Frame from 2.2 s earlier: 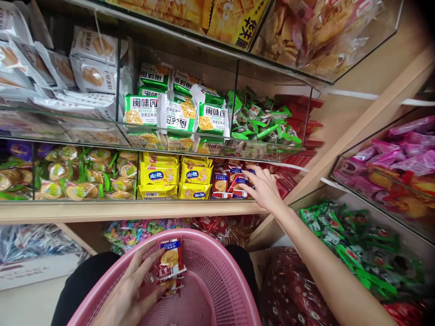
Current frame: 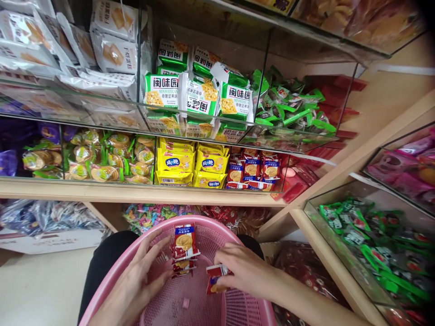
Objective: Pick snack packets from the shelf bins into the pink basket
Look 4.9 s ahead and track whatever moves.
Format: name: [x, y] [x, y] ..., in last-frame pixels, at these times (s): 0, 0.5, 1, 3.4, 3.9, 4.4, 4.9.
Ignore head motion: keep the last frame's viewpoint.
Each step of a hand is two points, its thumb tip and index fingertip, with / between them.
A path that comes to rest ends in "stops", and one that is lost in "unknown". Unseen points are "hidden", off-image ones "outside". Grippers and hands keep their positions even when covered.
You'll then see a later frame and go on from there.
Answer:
red and blue biscuit packet: [216, 278] [209, 283] [208, 278] [202, 265] stops
red and blue biscuit packet: [271, 168] [271, 168] [271, 168] [271, 168] [270, 164] [274, 165] [288, 182]
left hand: [167, 264]/[174, 235] [167, 265]/[174, 236] [170, 263]/[174, 237] [160, 269]/[159, 269] [157, 270]/[158, 273] [158, 271]/[160, 272] [159, 275]/[163, 270]
right hand: [216, 289]/[219, 273] [206, 283]/[208, 267] [208, 270]/[208, 260] [273, 172]/[282, 163] [262, 167]/[279, 156] [267, 166]/[284, 155] [278, 186]/[302, 170]

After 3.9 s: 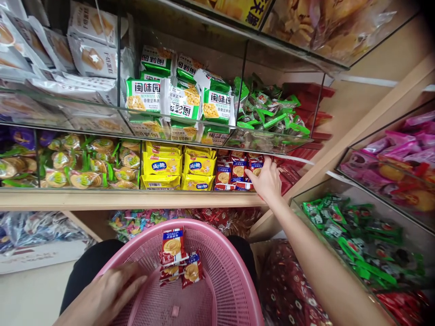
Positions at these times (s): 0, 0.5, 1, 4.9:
red and blue biscuit packet: [256, 166] [259, 166] [270, 183] [192, 262]
left hand: [144, 279]/[145, 283] [144, 281]/[147, 281] [146, 284]/[150, 279] outside/[196, 318]
right hand: [249, 169]/[264, 158] [253, 168]/[268, 157] [261, 187]/[283, 170] [198, 279]/[199, 256]

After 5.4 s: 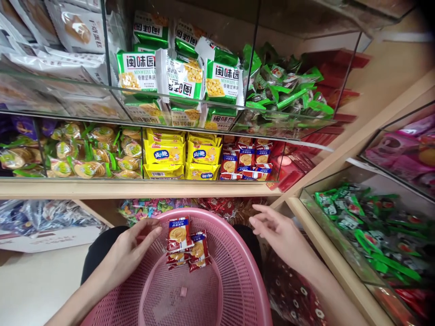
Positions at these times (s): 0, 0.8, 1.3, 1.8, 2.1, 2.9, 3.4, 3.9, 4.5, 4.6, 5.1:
red and blue biscuit packet: [262, 154] [262, 154] [259, 154] [256, 156] [256, 156] [255, 156] [258, 162] [232, 236] [210, 247] [205, 243] [198, 238]
right hand: [252, 218]/[250, 208] [272, 168]/[269, 164] [260, 151]/[253, 146] [248, 155]/[248, 143] [245, 159]/[247, 144] [247, 159]/[248, 149] [254, 164]/[257, 158] [236, 234]/[233, 224] [212, 253]/[211, 223] [209, 249]/[208, 218] [200, 242]/[198, 220]

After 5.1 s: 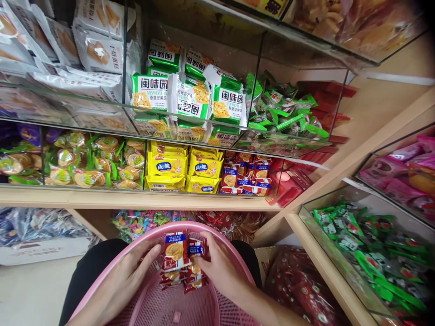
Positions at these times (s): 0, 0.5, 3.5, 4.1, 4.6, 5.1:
red and blue biscuit packet: hidden hidden hidden [256, 170] [263, 186] [235, 264]
right hand: [198, 258]/[197, 234] [199, 257]/[200, 233] [242, 153]/[246, 151] [252, 148]/[259, 155] [268, 184]/[269, 187] [239, 256]/[233, 258]

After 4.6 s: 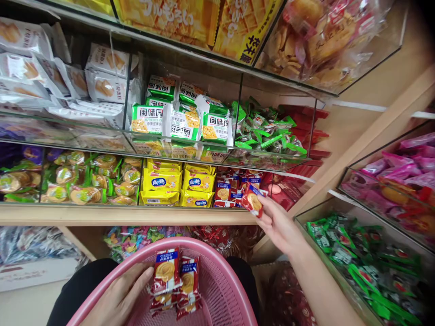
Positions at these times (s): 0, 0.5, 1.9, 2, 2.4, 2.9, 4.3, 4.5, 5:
red and blue biscuit packet: [253, 200] [228, 283] [202, 281] [199, 280] [192, 272] [191, 273] [207, 281] [198, 279] [191, 271]
right hand: [257, 198]/[259, 201] [231, 273]/[227, 276] [204, 283]/[208, 263] [200, 280]/[204, 264] [192, 272]/[196, 264] [192, 274]/[195, 265] [205, 284]/[208, 258] [196, 286]/[195, 261] [192, 272]/[187, 245]

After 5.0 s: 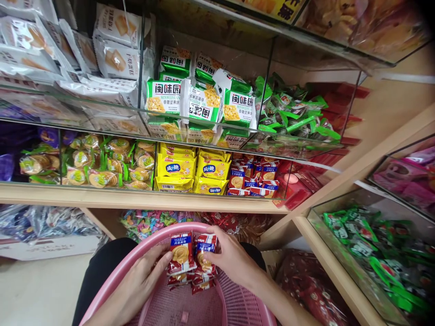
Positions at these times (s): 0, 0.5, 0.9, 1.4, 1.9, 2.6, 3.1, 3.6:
red and blue biscuit packet: [206, 254] [203, 252] [201, 254] [202, 255] [201, 255] [197, 255] stops
left hand: [169, 257]/[172, 242] [170, 257]/[172, 244] [171, 261]/[174, 246] [168, 274]/[174, 253] [180, 245]/[188, 249] [177, 249]/[186, 257] [174, 247]/[184, 255] [172, 246]/[181, 242]
right hand: [207, 255]/[201, 230] [207, 255]/[205, 232] [209, 254]/[206, 234] [204, 271]/[207, 243] [206, 262]/[205, 257] [195, 254]/[189, 255] unknown

